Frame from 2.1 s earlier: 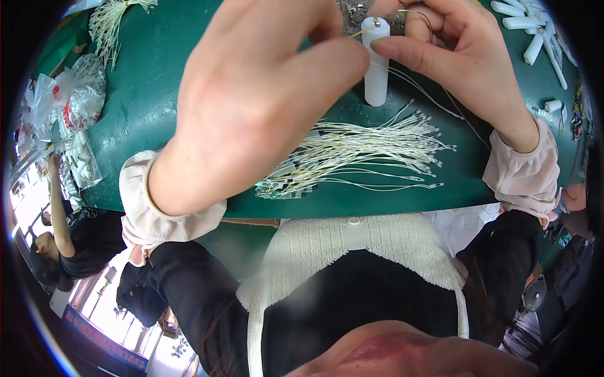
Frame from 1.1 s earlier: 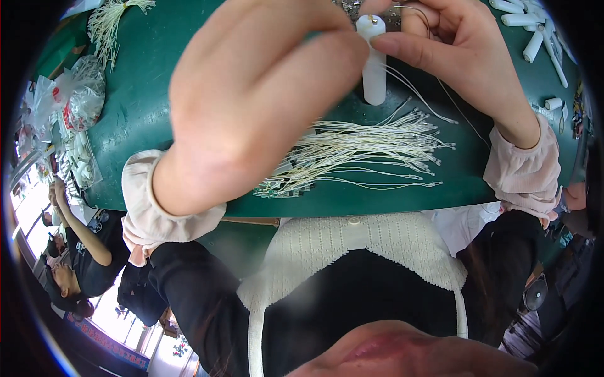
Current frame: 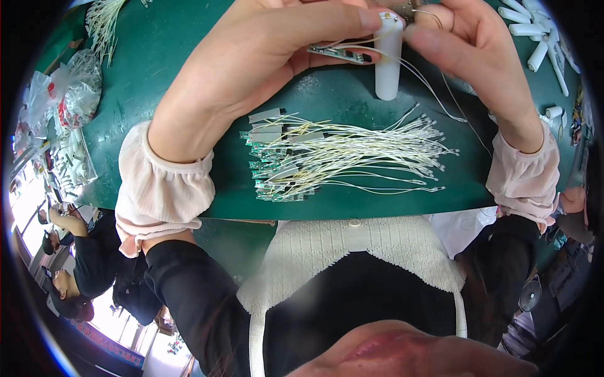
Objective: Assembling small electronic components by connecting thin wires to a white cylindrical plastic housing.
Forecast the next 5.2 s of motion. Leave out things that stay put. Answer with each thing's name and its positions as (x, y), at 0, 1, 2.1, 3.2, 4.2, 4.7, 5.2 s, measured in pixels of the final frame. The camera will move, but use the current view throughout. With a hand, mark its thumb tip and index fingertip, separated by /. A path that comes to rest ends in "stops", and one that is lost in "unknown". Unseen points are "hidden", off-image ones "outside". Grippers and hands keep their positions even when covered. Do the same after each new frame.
white cylindrical plastic housing: (388, 57) (391, 39) (186, 249) hidden hidden hidden hidden
small circuit board with thin wires: (340, 54) (341, 26) (166, 261) hidden hidden hidden hidden
thin solder wire: (446, 85) (452, 65) (453, 100) hidden hidden hidden (490, 110)
white cylindrical plastic housing: hidden hidden hidden (492, 83) (493, 55) (475, 65) (446, 59)
left hand: (357, 13)/(361, 13) outside (142, 258)/(140, 246) (246, 82)/(241, 69) (229, 43)/(222, 49) (223, 47)/(218, 48) (232, 44)/(228, 36)
right hand: (405, 38)/(384, 7) outside (410, 16)/(415, 24) (501, 104)/(510, 94) (510, 76)/(513, 69) (494, 83)/(491, 69) (469, 77)/(471, 68)

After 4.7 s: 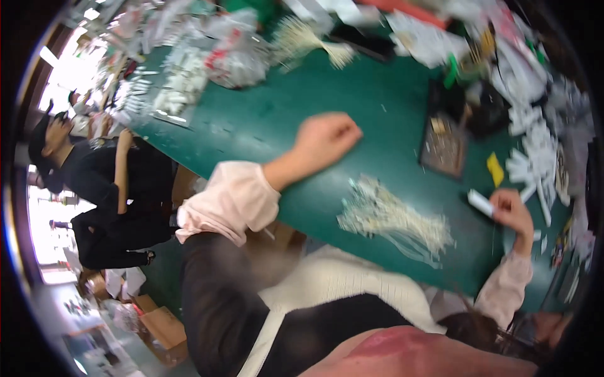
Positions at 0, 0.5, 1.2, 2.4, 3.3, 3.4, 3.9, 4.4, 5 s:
thin solder wire: hidden (484, 233) hidden hidden (467, 219) (467, 217) (468, 217) (465, 211) (462, 204)
white cylindrical plastic housing: (482, 204) (465, 196) (467, 189) (446, 197) (435, 198) (435, 196) (435, 192) (431, 184) (439, 178)
small circuit board with thin wires: hidden hidden hidden (405, 188) (407, 173) (405, 176) (417, 182) (412, 170) (417, 164)
left hand: (355, 134)/(350, 131) (365, 136)/(364, 130) (361, 220)/(368, 212) (425, 183)/(423, 182) (415, 165)/(416, 160) (416, 169)/(416, 165) (438, 176)/(434, 175) (436, 159)/(428, 163) (434, 147)/(434, 148)
right hand: (491, 215)/(492, 207) (476, 209)/(478, 205) (463, 192)/(472, 180) (457, 204)/(460, 186) (441, 199)/(448, 186) (440, 198)/(446, 183) (441, 196)/(440, 173) (440, 214)/(442, 214) (460, 160)/(465, 161)

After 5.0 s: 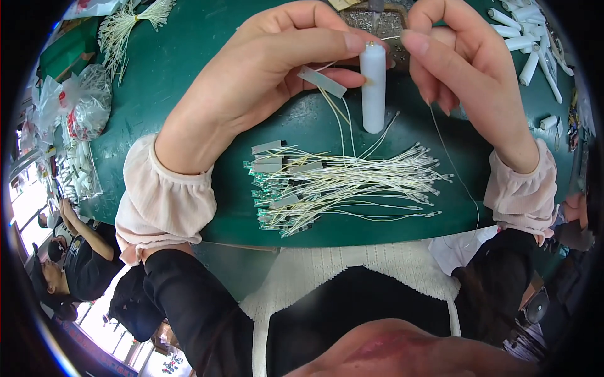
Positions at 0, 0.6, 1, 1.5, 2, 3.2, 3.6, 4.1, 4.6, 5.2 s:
thin solder wire: (436, 124) (422, 115) (424, 115) (428, 118) (430, 130) (428, 183) (436, 189) (439, 193) (445, 190) (426, 127)
white cylindrical plastic housing: (374, 88) (375, 77) (379, 78) (376, 88) (377, 102) (376, 129) (378, 123) (380, 132) (380, 130) (372, 88)
small circuit board with thin wires: (322, 82) (328, 76) (330, 76) (329, 81) (335, 80) (329, 121) (334, 122) (340, 134) (343, 132) (324, 83)
left hand: (340, 39)/(341, 40) (340, 22)/(340, 24) (343, 21)/(345, 26) (344, 38)/(347, 39) (329, 52)/(328, 51) (346, 100)/(348, 92) (349, 90)/(347, 88) (358, 104)/(352, 105) (366, 103)/(359, 104) (339, 37)/(341, 49)
right hand: (402, 42)/(414, 40) (399, 36)/(410, 35) (401, 37)/(411, 37) (396, 56)/(402, 44) (390, 96)/(384, 56) (371, 132)/(368, 97) (373, 124)/(372, 89) (361, 128)/(379, 95) (357, 124)/(381, 86) (404, 41)/(411, 47)

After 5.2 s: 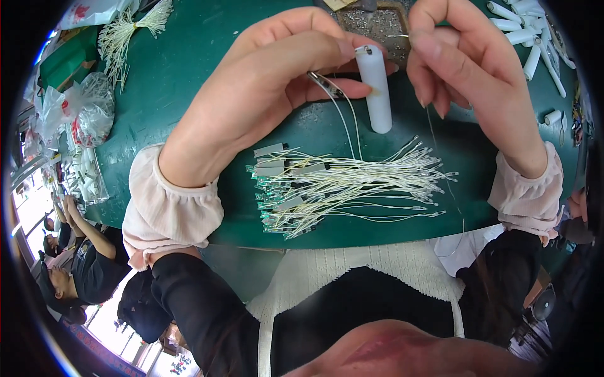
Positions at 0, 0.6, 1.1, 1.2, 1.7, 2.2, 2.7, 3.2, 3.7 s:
thin solder wire: (431, 127) (427, 117) (429, 114) (425, 114) (418, 113) (419, 111) (423, 124) (429, 141) (438, 174)
white cylindrical plastic housing: (376, 89) (380, 71) (384, 68) (379, 71) (376, 65) (377, 64) (376, 75) (379, 82) (383, 107)
small circuit board with thin wires: (326, 85) (323, 70) (327, 68) (322, 75) (321, 68) (323, 69) (324, 89) (327, 102) (330, 135)
left hand: (339, 37)/(342, 49) (327, 21)/(335, 25) (335, 26)/(338, 30) (321, 41)/(324, 48) (329, 17)/(335, 26) (328, 15)/(335, 26) (324, 35)/(334, 39) (335, 51)/(341, 63) (334, 76)/(335, 91)
right hand: (407, 39)/(414, 44) (398, 41)/(404, 37) (388, 60)/(403, 39) (381, 65)/(400, 40) (393, 30)/(401, 31) (380, 44)/(395, 25) (371, 66)/(394, 42) (379, 84)/(403, 53) (388, 113)/(407, 81)

